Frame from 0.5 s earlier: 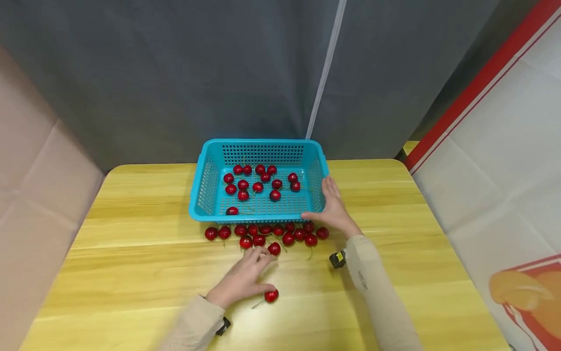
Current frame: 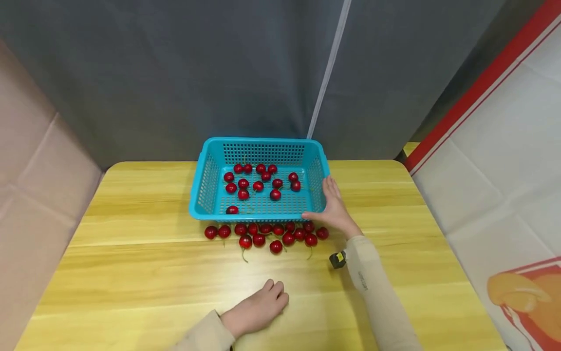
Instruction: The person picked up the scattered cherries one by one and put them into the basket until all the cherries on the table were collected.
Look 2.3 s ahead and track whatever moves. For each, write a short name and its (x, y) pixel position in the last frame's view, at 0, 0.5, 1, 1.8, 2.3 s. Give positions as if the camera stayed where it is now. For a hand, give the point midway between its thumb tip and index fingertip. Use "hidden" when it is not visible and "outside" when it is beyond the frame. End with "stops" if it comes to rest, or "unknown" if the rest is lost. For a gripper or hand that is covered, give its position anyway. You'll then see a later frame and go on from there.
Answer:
red cherry: (269, 278) (268, 262) (267, 246) (263, 210) (263, 192)
left hand: (284, 306) (280, 273) (272, 249) (268, 215) (268, 198)

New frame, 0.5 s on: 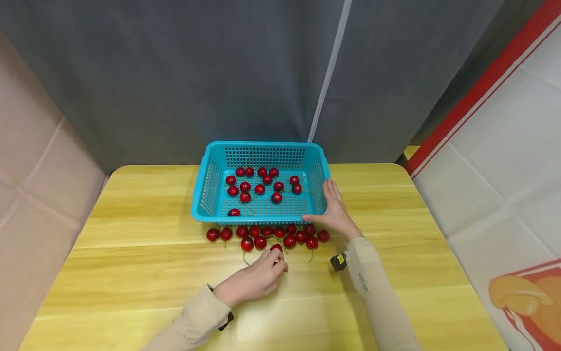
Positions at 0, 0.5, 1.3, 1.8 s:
red cherry: (269, 264) (268, 247) (264, 211) (264, 194)
left hand: (281, 275) (273, 250) (269, 216) (269, 200)

